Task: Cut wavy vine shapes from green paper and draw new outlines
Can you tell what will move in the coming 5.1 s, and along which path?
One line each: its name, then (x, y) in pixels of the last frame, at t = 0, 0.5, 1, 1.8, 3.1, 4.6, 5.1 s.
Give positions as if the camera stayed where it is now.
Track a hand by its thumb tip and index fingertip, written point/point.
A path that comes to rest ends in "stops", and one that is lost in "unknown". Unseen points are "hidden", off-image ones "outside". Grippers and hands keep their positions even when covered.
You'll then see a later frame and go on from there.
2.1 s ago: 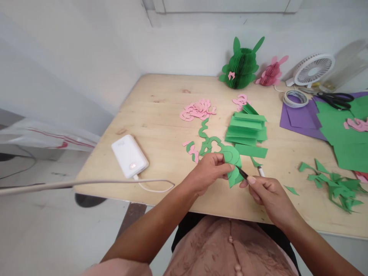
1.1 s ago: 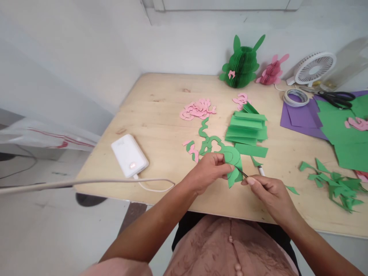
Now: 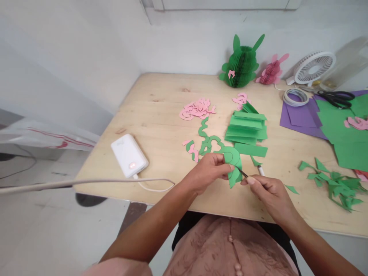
green paper piece with drawn outlines: (233, 163) (233, 163) (227, 168) (223, 176) (223, 177) (225, 180) (227, 180)
small thread snips: (246, 175) (246, 174) (250, 180) (245, 185) (249, 187) (248, 184) (251, 182)
left hand: (239, 170)/(239, 172) (240, 169)/(241, 171) (232, 170)/(233, 170) (225, 178)/(225, 173) (226, 180)/(224, 176) (227, 182)/(229, 177) (226, 180)/(226, 179)
right hand: (247, 178)/(240, 186) (246, 178)/(241, 187) (253, 186)/(246, 194) (246, 194)/(240, 187) (244, 192)/(241, 182) (242, 188)/(237, 186) (243, 186)/(241, 188)

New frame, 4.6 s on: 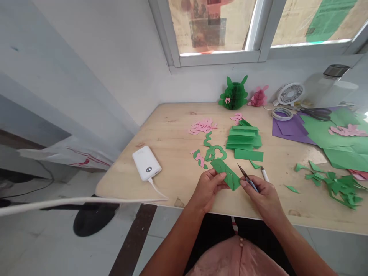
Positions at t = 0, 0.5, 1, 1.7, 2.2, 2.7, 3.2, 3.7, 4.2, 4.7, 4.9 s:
green paper piece with drawn outlines: (226, 173) (228, 174) (233, 176) (228, 172) (229, 172) (231, 175) (233, 177) (235, 178) (238, 180) (237, 179) (237, 177)
small thread snips: (247, 178) (249, 176) (247, 172) (249, 181) (247, 188) (248, 191) (250, 195) hidden hidden hidden (249, 191)
left hand: (227, 173)/(230, 172) (226, 172)/(228, 174) (234, 175)/(236, 176) (228, 170)/(227, 169) (229, 172)/(230, 170) (232, 175)/(234, 174) (234, 175)/(238, 175) (237, 177)/(238, 178) (239, 179)/(241, 180) (238, 180)/(240, 182) (235, 177)/(236, 184)
right hand: (242, 181)/(238, 183) (243, 179)/(242, 183) (239, 174)/(237, 178) (252, 180)/(243, 181) (250, 190)/(251, 207) (249, 190)/(241, 196) (246, 192)/(240, 194) (248, 189)/(242, 197) (246, 190)/(251, 205) (248, 190)/(251, 206) (249, 189)/(253, 207)

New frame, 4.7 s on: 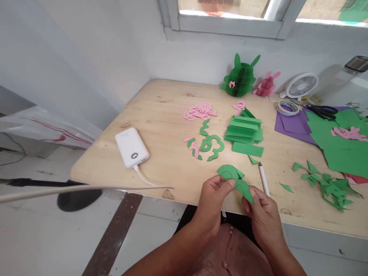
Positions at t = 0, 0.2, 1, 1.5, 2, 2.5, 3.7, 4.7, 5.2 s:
small thread snips: hidden (245, 190) (245, 189) (250, 193) (250, 195) (252, 194) (250, 195) stops
left hand: (238, 180)/(238, 182) (235, 177)/(234, 184) (235, 173)/(229, 177) (235, 178)/(231, 182) (237, 176)/(231, 179) (237, 175)/(235, 177) (236, 171)/(232, 177) (238, 176)/(234, 181) (238, 175)/(232, 180)
right hand: (245, 190)/(245, 205) (247, 190)/(248, 207) (245, 190)/(250, 209) (251, 189)/(252, 210) (250, 191)/(253, 213) (252, 190)/(252, 208) (246, 192)/(244, 200) (248, 194)/(241, 196) (249, 193)/(241, 194)

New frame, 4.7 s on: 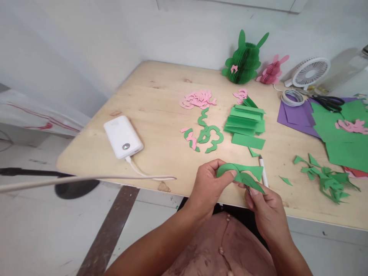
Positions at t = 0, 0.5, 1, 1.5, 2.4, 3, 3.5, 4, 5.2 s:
right hand: (248, 188)/(240, 190) (248, 187)/(240, 188) (248, 186)/(240, 190) (248, 187)/(238, 188) (251, 185)/(253, 205) (250, 184)/(251, 204) (251, 184)/(248, 202) (251, 184)/(241, 190) (250, 185)/(240, 187)

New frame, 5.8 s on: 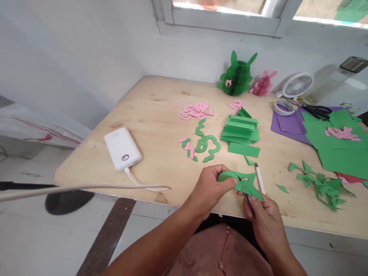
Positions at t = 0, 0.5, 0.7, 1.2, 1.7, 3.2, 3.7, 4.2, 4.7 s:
right hand: (246, 194)/(240, 202) (246, 194)/(238, 199) (245, 194)/(237, 196) (247, 194)/(245, 208) (247, 194)/(236, 198) (247, 192)/(246, 211) (248, 193)/(243, 209) stops

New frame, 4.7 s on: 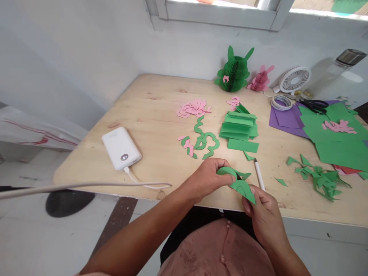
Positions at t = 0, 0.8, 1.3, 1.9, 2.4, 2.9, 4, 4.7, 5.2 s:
green paper piece with drawn outlines: (237, 181) (237, 182) (238, 181) (237, 181) (235, 181) (236, 181) (235, 184) (233, 181) (230, 177)
small thread snips: hidden (243, 182) (243, 181) (241, 181) (240, 181) (241, 180) (242, 182) (248, 187) (255, 184)
left hand: (236, 180)/(233, 181) (236, 182)/(233, 182) (240, 179)/(236, 177) (237, 175)/(234, 177) (237, 174)/(233, 176) (238, 175)/(233, 178) (239, 178)/(235, 179) (238, 175)/(231, 179) (231, 173)/(225, 176)
right hand: (248, 188)/(242, 202) (247, 187)/(244, 204) (247, 187)/(245, 204) (241, 190)/(245, 207) (245, 187)/(246, 208) (244, 186)/(242, 202) (244, 187)/(239, 197) (250, 184)/(247, 200) (243, 186)/(244, 191)

